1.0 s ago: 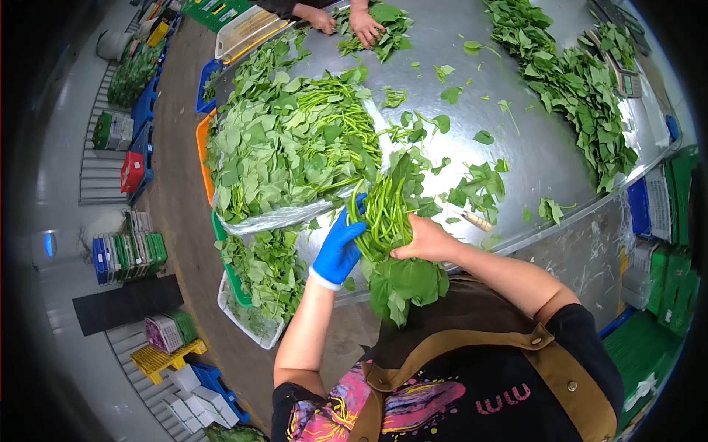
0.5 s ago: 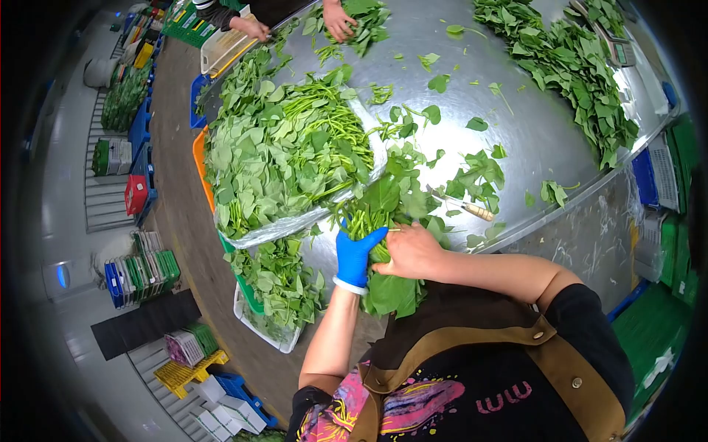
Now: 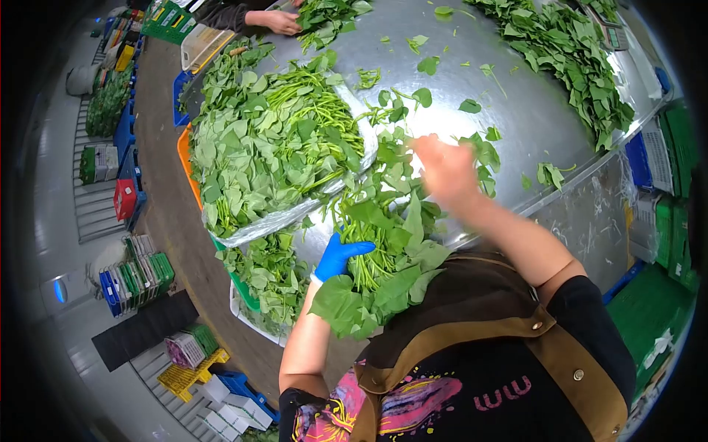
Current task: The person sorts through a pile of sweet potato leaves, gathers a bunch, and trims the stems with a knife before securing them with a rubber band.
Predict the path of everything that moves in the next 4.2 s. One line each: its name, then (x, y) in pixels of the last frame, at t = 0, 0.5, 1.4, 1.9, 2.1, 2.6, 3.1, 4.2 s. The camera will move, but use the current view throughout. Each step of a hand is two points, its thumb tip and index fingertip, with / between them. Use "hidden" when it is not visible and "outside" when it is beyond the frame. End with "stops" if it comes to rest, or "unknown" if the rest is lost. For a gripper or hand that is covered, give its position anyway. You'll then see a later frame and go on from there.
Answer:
bunch of sweet potato leaves: (378, 256) (377, 260) (379, 273) (382, 276) (396, 279) (361, 252) (373, 236) (419, 211)
curved knife with wooden handle: hidden hidden (413, 224) (405, 237) (391, 235) (425, 205) (451, 182) (477, 185)
small pile of loose leaves: (482, 158) (482, 158) (482, 158) (482, 158) (482, 158) (460, 165) hidden hidden
left hand: (372, 247)/(372, 218) (377, 246)/(377, 221) (375, 253)/(377, 227) (389, 264)/(391, 234) (410, 266)/(408, 240) (349, 247)/(342, 225) (356, 223)/(349, 204) (415, 234)/(418, 223)
right hand: (406, 163)/(410, 158) (392, 154)/(390, 139) (442, 218)/(425, 211) (425, 236)/(415, 225) (417, 232)/(411, 225) (490, 163)/(484, 146) (455, 195)/(448, 178) (431, 226)/(431, 214)

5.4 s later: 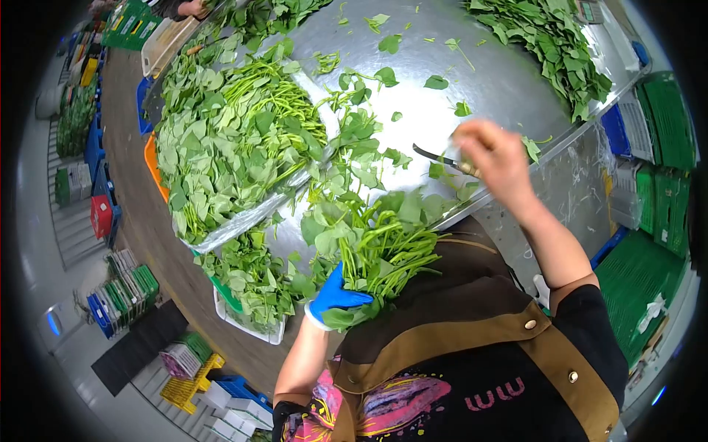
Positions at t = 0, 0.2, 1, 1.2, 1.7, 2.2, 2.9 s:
bunch of sweet potato leaves: (374, 254) (383, 259) (381, 266) (382, 266) (369, 262) (368, 260) (363, 258)
left hand: (371, 303)/(369, 254) (375, 307)/(371, 252) (371, 313)/(366, 255) (371, 313)/(361, 250) (364, 309)/(353, 252) (354, 307)/(344, 251) (351, 307)/(340, 259)
right hand: (448, 159)/(450, 151) (404, 201)/(407, 185) (374, 169)/(369, 163) (391, 138)/(383, 115) (397, 163)/(397, 157) (404, 140)/(403, 134) (398, 236)/(393, 222)

